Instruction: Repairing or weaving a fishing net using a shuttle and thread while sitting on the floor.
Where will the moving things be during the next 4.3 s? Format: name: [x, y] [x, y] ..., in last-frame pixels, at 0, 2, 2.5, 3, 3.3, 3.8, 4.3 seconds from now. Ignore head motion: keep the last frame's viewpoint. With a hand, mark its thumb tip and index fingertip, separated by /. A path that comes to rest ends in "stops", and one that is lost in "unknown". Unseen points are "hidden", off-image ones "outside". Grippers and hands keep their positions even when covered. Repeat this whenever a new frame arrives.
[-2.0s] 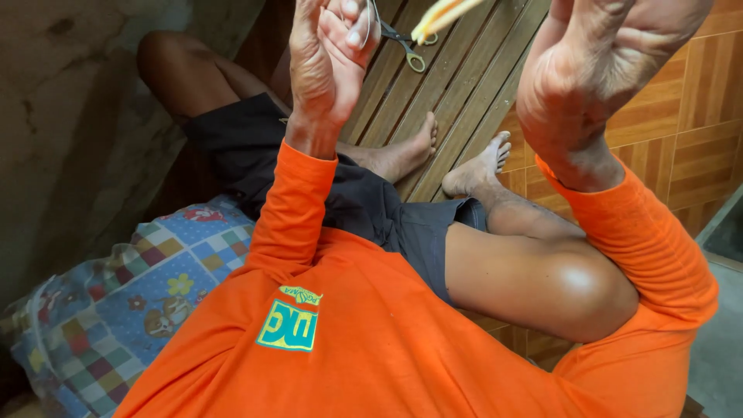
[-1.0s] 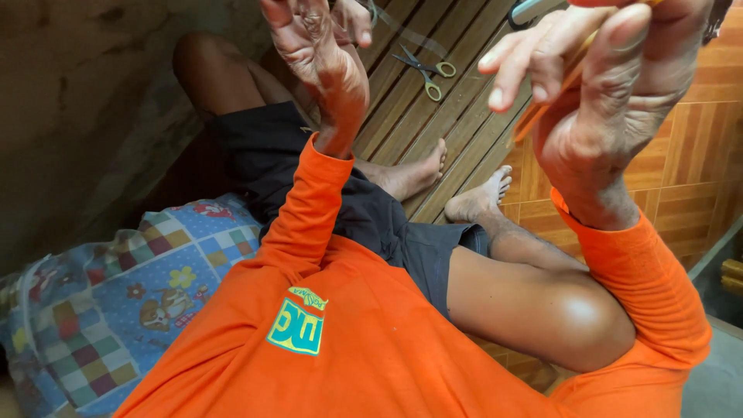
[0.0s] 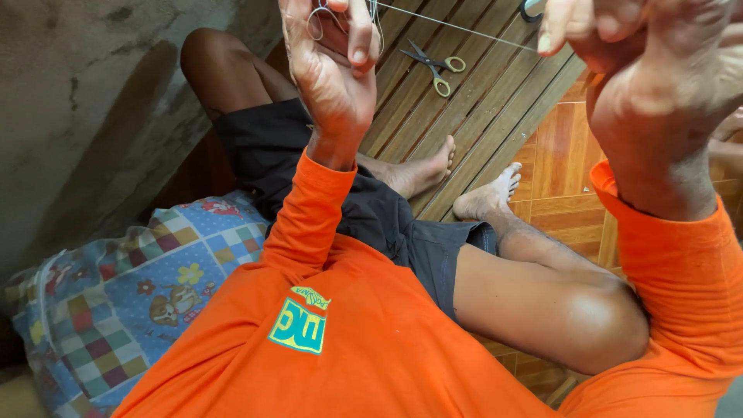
yellow netting shuttle: hidden hidden hidden hidden [376, 0] outside outside
pale blue fishing net: [369, 12] [328, 5] [330, 2] [358, 9] [369, 13] outside outside
left hand: [305, 3]/[338, 13] [369, 11]/outside outside [345, 4]/outside [341, 7]/outside [380, 4]/outside [402, 14]/[390, 6]
right hand: [581, 22]/outside [674, 56]/[673, 61] unknown

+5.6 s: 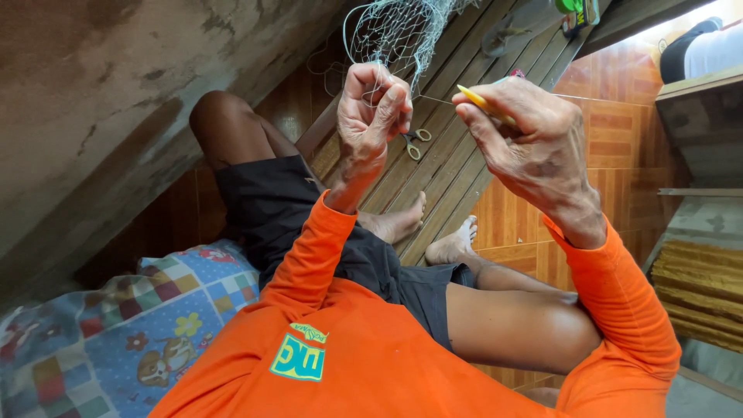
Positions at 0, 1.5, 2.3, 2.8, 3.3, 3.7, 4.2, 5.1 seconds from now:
yellow netting shuttle: [488, 107] [481, 104] [467, 108] [475, 112] [480, 109] [472, 118] [477, 93] [471, 106]
pale blue fishing net: [397, 33] [394, 30] [391, 26] [397, 24] [399, 23] [383, 44] [388, 74] [397, 95]
left hand: [401, 97]/[386, 86] [395, 92]/[379, 84] [388, 85]/[372, 79] [391, 86]/[374, 82] [387, 90]/[375, 85] [369, 86]/[364, 80] [374, 93]/[370, 87] [382, 102]/[377, 97]
right hand: [460, 111]/[460, 95] [448, 119]/[453, 111] [440, 122]/[447, 115] [449, 124]/[456, 116] [456, 120]/[460, 110] [451, 123]/[453, 116] [452, 93]/[461, 87] [458, 90]/[492, 134]

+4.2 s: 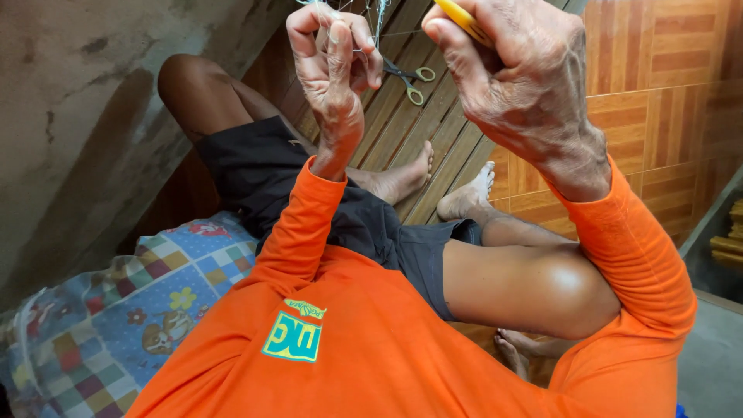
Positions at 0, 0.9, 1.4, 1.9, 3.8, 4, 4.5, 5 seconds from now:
yellow netting shuttle: [462, 20] [457, 38] [454, 48] [403, 99] [399, 26] [402, 31] [507, 60] [392, 69]
pale blue fishing net: [354, 9] [368, 35] [370, 41] [344, 43] [361, 25] [359, 27] [350, 21] [349, 27]
left hand: [340, 36]/[335, 30] [350, 47]/[345, 42] [351, 60]/[349, 49] [378, 58]/[345, 64] [360, 46]/[340, 69] [357, 46]/[340, 67] [349, 44]/[335, 61] [355, 44]/[335, 69]
right hand: [432, 24]/[441, 14] [446, 19]/[490, 71] [430, 50]/[438, 46] [389, 115]/[387, 99] [424, 30]/[423, 25] [423, 35]/[424, 26] [510, 34]/[481, 33] [419, 64]/[415, 61]

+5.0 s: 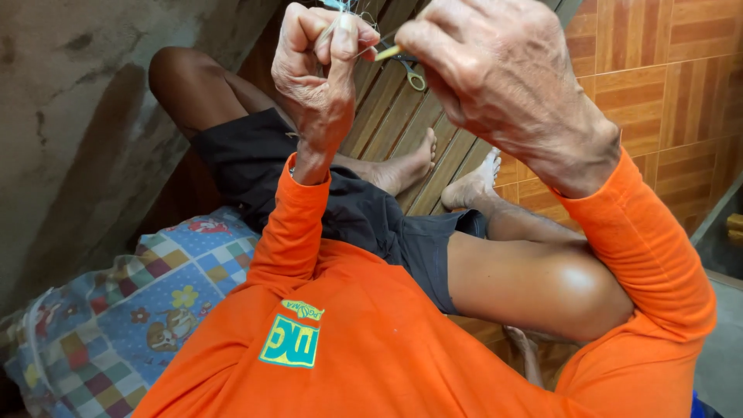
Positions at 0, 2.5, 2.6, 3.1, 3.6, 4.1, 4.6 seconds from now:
yellow netting shuttle: [392, 52] hidden [567, 76] [461, 5] outside [476, 4] outside
pale blue fishing net: [344, 7] [364, 7] [359, 8] [339, 8] outside outside outside
left hand: [351, 27]/[331, 54] [321, 12]/[323, 22] [326, 12]/[315, 26] [303, 8]/[290, 37] [257, 12]/[257, 34] [346, 6]/[362, 14] outside/[426, 2]

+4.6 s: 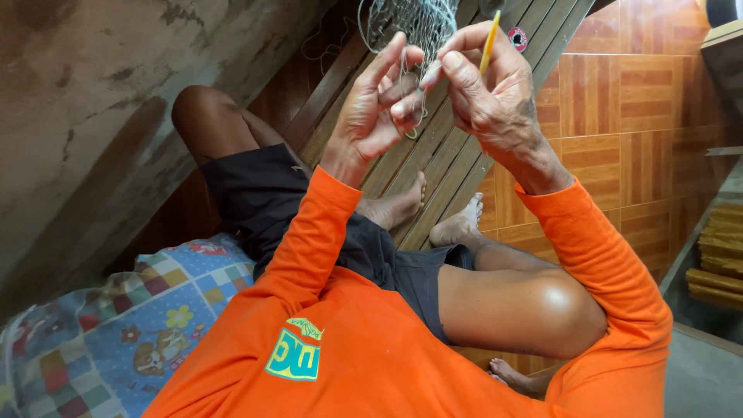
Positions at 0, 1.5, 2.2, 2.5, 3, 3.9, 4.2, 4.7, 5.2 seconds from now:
yellow netting shuttle: [486, 52] [489, 70] [489, 70] [493, 68] [475, 88] [400, 36] [394, 55] [395, 46] [395, 42]
pale blue fishing net: [412, 26] [408, 51] [417, 51] [390, 44] [384, 50] [374, 42] [363, 39] stops
left hand: [384, 39]/[415, 60] [320, 49]/[339, 44] [360, 63]/[340, 36] [348, 64]/[334, 38] [341, 62]/[328, 46] [362, 78]/[355, 56] [357, 78]/[350, 55] stops
right hand: [450, 62]/[451, 53] [463, 65]/[466, 60] [465, 66]/[467, 62] [469, 63]/[466, 54] [473, 76]/[464, 65] [438, 71]/[415, 31] [436, 76]/[410, 51] [438, 73]/[411, 43] [432, 71]/[415, 38]

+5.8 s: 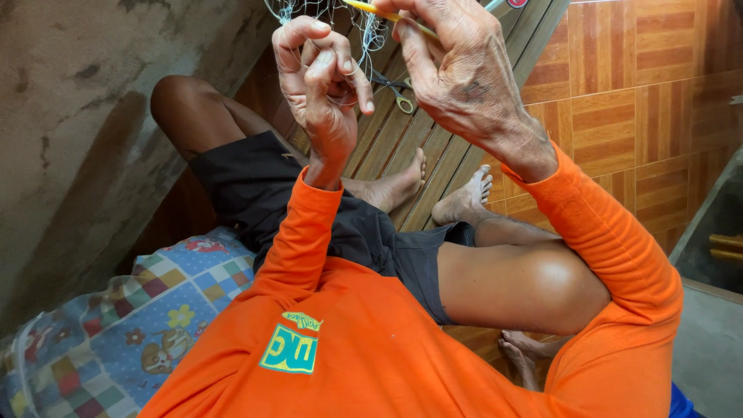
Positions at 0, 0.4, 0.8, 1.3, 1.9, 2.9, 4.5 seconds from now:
yellow netting shuttle: [383, 13] [381, 4] [385, 10] [384, 10] [363, 23] [474, 49] [374, 183]
pale blue fishing net: [331, 14] [333, 13] [337, 13] [333, 14] [318, 12] [370, 26] [347, 35]
left hand: [326, 56]/[318, 33] [328, 54]/[319, 29] [333, 57]/[325, 32] [335, 57]/[327, 32] [349, 57]/[343, 41] [320, 48]/[332, 24] [277, 42]/[272, 11]
right hand: [401, 28]/[383, 7] [400, 21]/[382, 4] [408, 24]/[390, 13] [401, 25]/[391, 27] [365, 33]/[363, 16] [496, 90]/[471, 27] [358, 232]/[363, 222]

